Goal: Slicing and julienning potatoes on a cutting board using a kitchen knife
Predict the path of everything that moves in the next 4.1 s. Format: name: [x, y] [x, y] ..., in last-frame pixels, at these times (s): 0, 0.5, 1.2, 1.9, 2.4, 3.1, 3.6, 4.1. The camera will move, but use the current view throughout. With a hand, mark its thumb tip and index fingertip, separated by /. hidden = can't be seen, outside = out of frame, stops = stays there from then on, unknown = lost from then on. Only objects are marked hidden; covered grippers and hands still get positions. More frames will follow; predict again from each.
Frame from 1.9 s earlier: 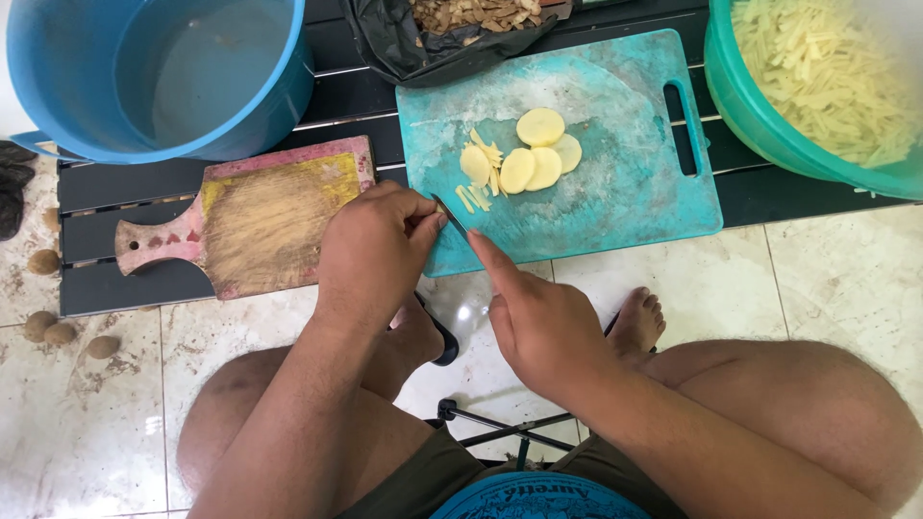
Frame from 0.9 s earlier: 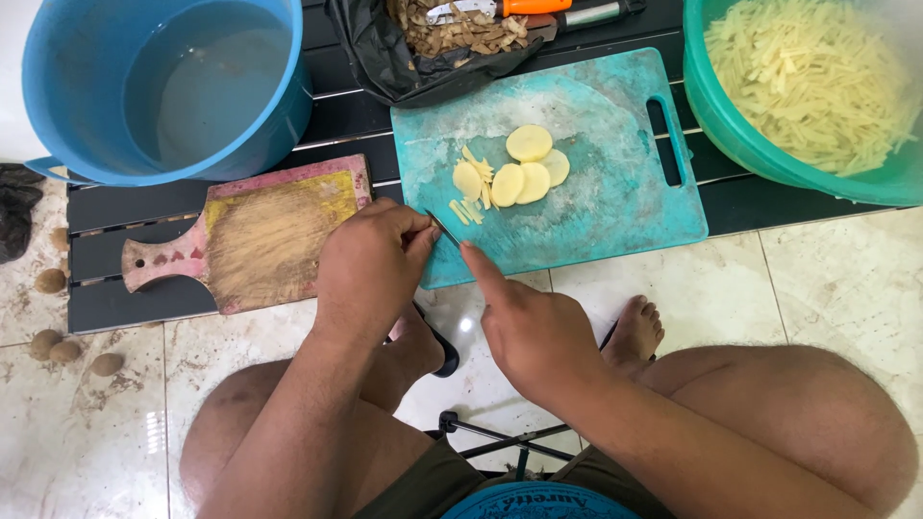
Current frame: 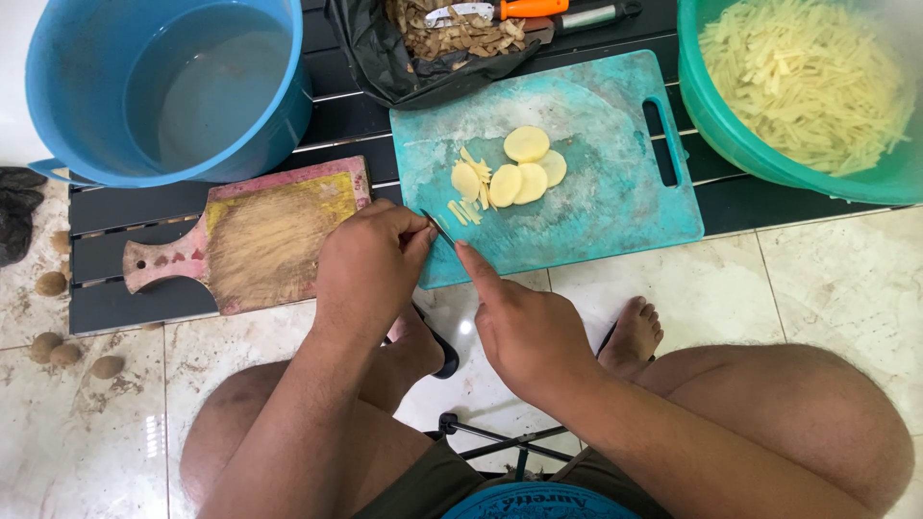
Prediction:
small kitchen knife: [447, 236] [461, 229] [449, 238] [479, 219] [485, 232] [495, 234] [498, 234] [503, 221]
small round potato slice: [464, 180] [464, 180] [464, 180] [464, 180] [464, 180] [464, 180] [458, 175] [431, 187]
left hand: [428, 234]/[426, 232] [428, 235]/[426, 231] [428, 233]/[427, 233] [453, 215]/[450, 211] [453, 213]/[451, 211] [452, 216]/[473, 213] [461, 181]/[464, 165] [427, 200]/[425, 177]
right hand: [493, 303]/[462, 246] [503, 301]/[477, 240] [492, 304]/[463, 247] [524, 287]/[498, 241] [520, 295]/[488, 248] [533, 296]/[499, 249] [533, 285]/[500, 243] [547, 272]/[514, 225]

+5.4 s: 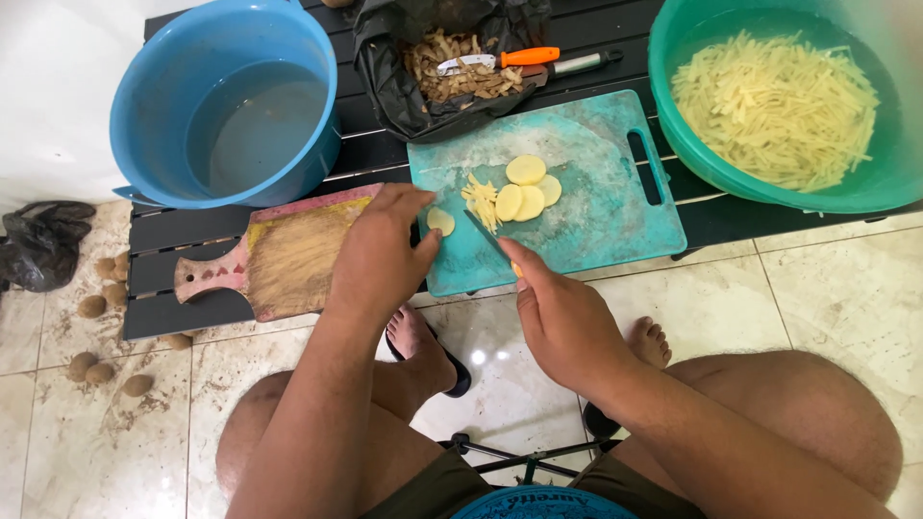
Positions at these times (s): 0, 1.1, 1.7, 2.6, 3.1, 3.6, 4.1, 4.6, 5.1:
small kitchen knife: [490, 236] [471, 230] [474, 238] [471, 239] [475, 236] [461, 233] [468, 243] [472, 228] [464, 241]
left hand: [434, 238]/[430, 200] [452, 236]/[445, 229] stops
right hand: [531, 288]/[503, 241] [511, 292]/[485, 241] [517, 299]/[489, 249] [511, 300]/[485, 248] [514, 300]/[488, 247] [500, 295]/[475, 245] [509, 304]/[482, 254] [507, 291]/[486, 242] [503, 302]/[478, 254]

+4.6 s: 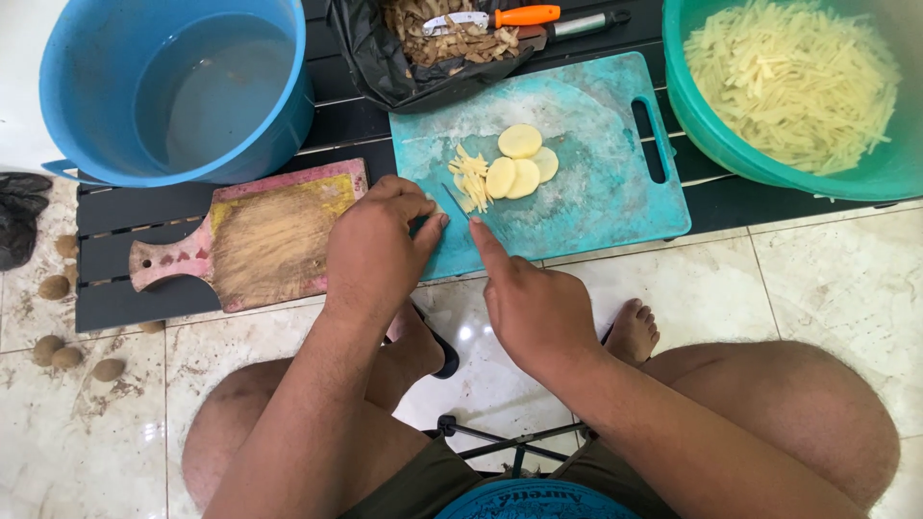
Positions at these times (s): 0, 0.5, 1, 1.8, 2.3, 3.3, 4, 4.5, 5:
small kitchen knife: [463, 211] [454, 225] [461, 220] [458, 227] [458, 222] [459, 216] [449, 220] [445, 216] [451, 220]
right hand: [501, 279]/[478, 225] [496, 291]/[469, 239] [503, 288]/[475, 234] [498, 294]/[472, 238] [502, 298]/[479, 235] [494, 286]/[469, 231] stops

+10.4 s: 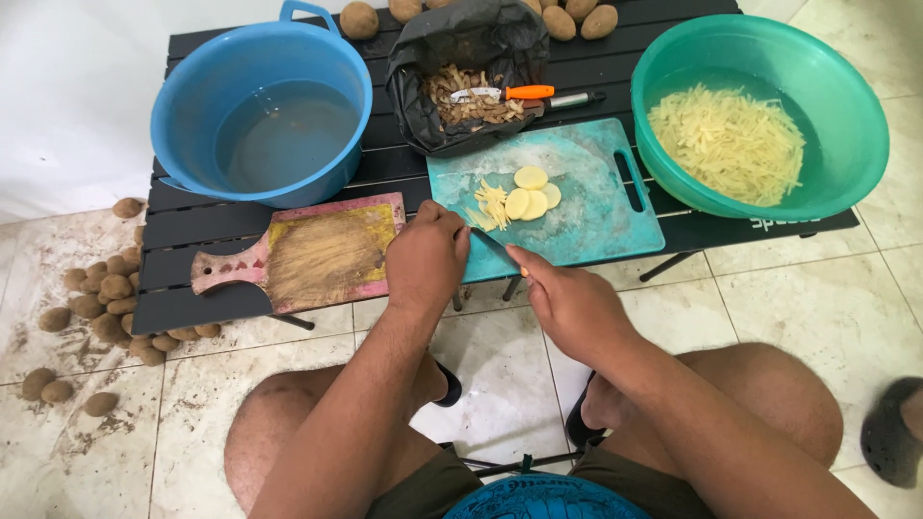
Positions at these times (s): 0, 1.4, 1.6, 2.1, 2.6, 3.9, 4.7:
small kitchen knife: [495, 247] [519, 222] [517, 224] [516, 237] [515, 210] [496, 246] [495, 238]
round potato slice: [516, 203] hidden hidden [462, 212] [467, 239] stops
left hand: [462, 231]/[459, 229] [491, 260]/[491, 252] [490, 253]/[488, 247] [456, 217]/[456, 215] [457, 231]/[454, 226] [480, 249]/[468, 230] [479, 249]/[468, 233]
right hand: [536, 286]/[506, 252] [549, 261]/[525, 232] [548, 266]/[528, 239] [551, 271]/[529, 234] [545, 263]/[524, 222] [529, 304]/[507, 256] [525, 298]/[506, 250]

